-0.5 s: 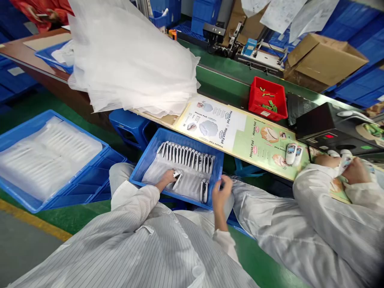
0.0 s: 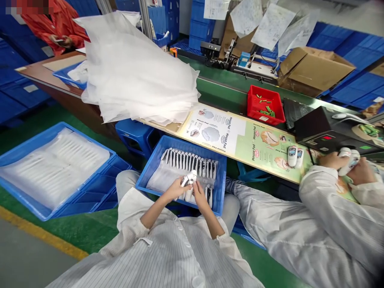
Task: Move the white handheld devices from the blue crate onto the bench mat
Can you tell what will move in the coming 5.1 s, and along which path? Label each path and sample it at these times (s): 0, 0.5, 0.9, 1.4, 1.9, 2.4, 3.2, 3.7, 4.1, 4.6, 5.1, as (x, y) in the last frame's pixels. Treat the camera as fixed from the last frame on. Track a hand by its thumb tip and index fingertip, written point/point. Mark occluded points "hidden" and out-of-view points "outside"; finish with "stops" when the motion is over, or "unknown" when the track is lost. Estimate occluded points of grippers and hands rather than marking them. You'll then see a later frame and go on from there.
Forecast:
white handheld thermometer: (187, 180) (181, 198) (211, 133) (229, 136) (281, 149) stops
white handheld thermometer: (193, 178) (200, 194) (231, 131) (236, 135) (287, 152) (287, 152) (287, 152) (287, 152) hidden hidden hidden
white and black handheld thermometer: hidden hidden hidden hidden (165, 154) (176, 161) (214, 182) (219, 131) (231, 129) (293, 155) hidden
white and black handheld thermometer: hidden hidden (189, 191) (189, 191) (189, 191) (190, 190) (219, 180) (230, 135) hidden hidden hidden
left hand: (192, 186)/(191, 181) (183, 191)/(186, 199) (217, 126)/(214, 131) (177, 148)/(181, 148) (170, 158)/(166, 155) unknown
right hand: (194, 182)/(191, 180) (203, 186)/(198, 192) (226, 130)/(226, 134) (226, 138)/(230, 130) (217, 168)/(217, 168) (190, 181)/(192, 183) (221, 180)/(218, 179) (227, 133)/(233, 134) (231, 139)/(231, 127) (224, 169)/(222, 166) (202, 191)/(204, 186)

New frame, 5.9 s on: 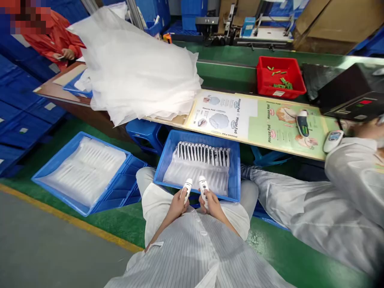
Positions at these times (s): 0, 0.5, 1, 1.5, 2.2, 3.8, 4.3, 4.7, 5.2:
white handheld thermometer: (187, 190) (216, 118) (251, 118) (298, 117) (298, 117) hidden hidden hidden hidden
white handheld thermometer: (203, 190) (243, 121) (273, 122) (311, 124) (311, 124) hidden hidden hidden hidden
white handheld thermometer: hidden hidden hidden hidden (218, 153) (212, 172) (194, 176) (192, 172) (197, 149)
white handheld thermometer: hidden hidden hidden hidden (222, 151) hidden (200, 182) (202, 173) (205, 160)
white handheld thermometer: hidden hidden hidden hidden (225, 152) hidden (205, 182) (207, 172) (210, 157)
left hand: (185, 188)/(188, 198) (222, 113)/(216, 121) (205, 110)/(207, 114) (218, 117)/(214, 112) (218, 117)/(213, 110) (217, 174)/(215, 167) (197, 171)/(198, 173) (200, 172)/(196, 172) (207, 150)/(202, 149)
right hand: (204, 190)/(198, 194) (242, 119)/(242, 122) (237, 121)/(235, 110) (259, 141)/(256, 136) (213, 156)/(224, 152) unknown

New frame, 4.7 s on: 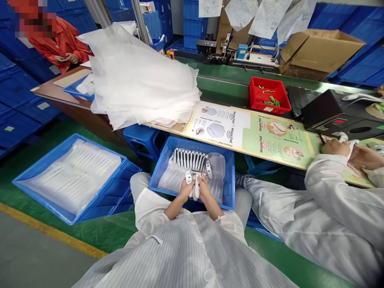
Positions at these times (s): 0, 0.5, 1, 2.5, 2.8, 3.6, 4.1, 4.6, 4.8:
white handheld thermometer: (189, 178) (196, 155) (216, 121) (297, 132) (295, 136) stops
white handheld thermometer: (200, 179) (204, 166) (227, 122) (306, 134) (305, 136) hidden hidden hidden hidden
white handheld thermometer: (205, 178) (209, 163) (232, 121) (315, 136) (312, 138) hidden hidden hidden hidden
white handheld thermometer: (209, 169) (209, 169) (209, 169) (209, 169) (210, 164) (200, 171) (211, 173) (206, 179) (213, 162)
white handheld thermometer: hidden hidden (199, 173) (199, 173) (199, 173) (195, 171) (203, 173) (198, 173) (208, 144)
left hand: (197, 179)/(193, 179) (205, 157)/(200, 155) (220, 123)/(217, 122) (209, 122)/(209, 126) (211, 124)/(210, 128) (213, 126)/(212, 128) (211, 126)/(212, 128) (202, 170)/(199, 161) (212, 144)/(210, 138)

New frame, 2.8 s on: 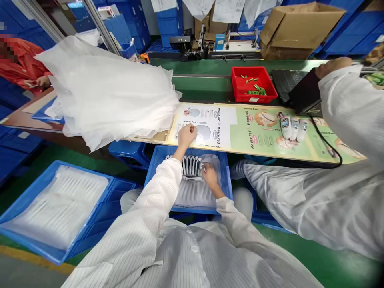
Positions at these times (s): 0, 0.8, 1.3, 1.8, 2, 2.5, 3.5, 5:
white handheld thermometer: (203, 168) (195, 177) (204, 179) (196, 190) (202, 170) (215, 126) (281, 126) hidden
white handheld thermometer: (192, 178) (189, 178) (196, 181) (186, 185) (193, 152) (198, 133) (272, 125) hidden
left hand: (195, 128)/(195, 133) (197, 130)/(197, 131) (194, 131)/(196, 133) (190, 182)/(187, 171) (196, 152)/(195, 144) (196, 124)/(197, 129) (196, 131)/(196, 133) (196, 132)/(196, 133)
right hand: (205, 170)/(205, 167) (192, 184)/(191, 180) (197, 182)/(199, 181) (192, 190)/(190, 190) unknown

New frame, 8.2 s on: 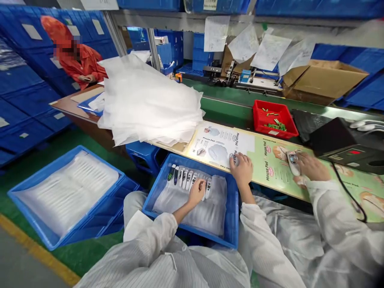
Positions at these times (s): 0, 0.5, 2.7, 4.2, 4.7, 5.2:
white and black handheld thermometer: (171, 173) (173, 167) (193, 234) (273, 151) (300, 161) hidden
white and black handheld thermometer: (176, 175) (176, 174) (220, 200) (292, 152) (307, 160) hidden
left hand: (203, 180)/(206, 179) (178, 175)/(180, 166) (196, 226)/(198, 226) (215, 141)/(216, 144) (219, 143)/(218, 148) (189, 201)/(191, 204)
right hand: (233, 158)/(235, 155) (236, 158)/(236, 154) (225, 197)/(225, 192) (273, 160)/(275, 154) (295, 163)/(316, 164) (204, 186)/(206, 182)

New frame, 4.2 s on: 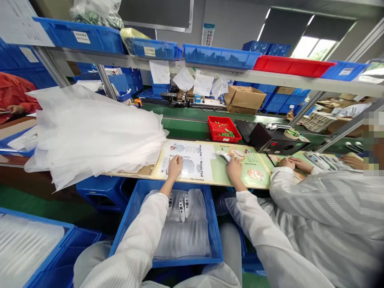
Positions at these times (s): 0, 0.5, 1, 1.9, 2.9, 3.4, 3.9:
white and black handheld thermometer: (226, 156) (246, 159) hidden hidden hidden hidden hidden
white and black handheld thermometer: (237, 154) (249, 157) hidden hidden hidden hidden hidden
white handheld thermometer: (181, 209) (181, 209) (180, 209) (194, 232) (185, 159) (247, 155) (251, 160)
white handheld thermometer: (169, 204) (169, 204) (169, 204) (176, 203) (172, 159) (242, 156) (246, 159)
left hand: (179, 159)/(182, 161) (184, 160)/(184, 164) (165, 232)/(169, 234) (177, 205)/(178, 204) (167, 157)/(170, 154) (177, 159)/(178, 159) (165, 176)/(169, 176)
right hand: (229, 163)/(230, 158) (245, 162)/(256, 158) (180, 207)/(181, 202) (188, 232)/(189, 229) (180, 163)/(185, 155) (242, 158)/(248, 155) (240, 168)/(249, 163)

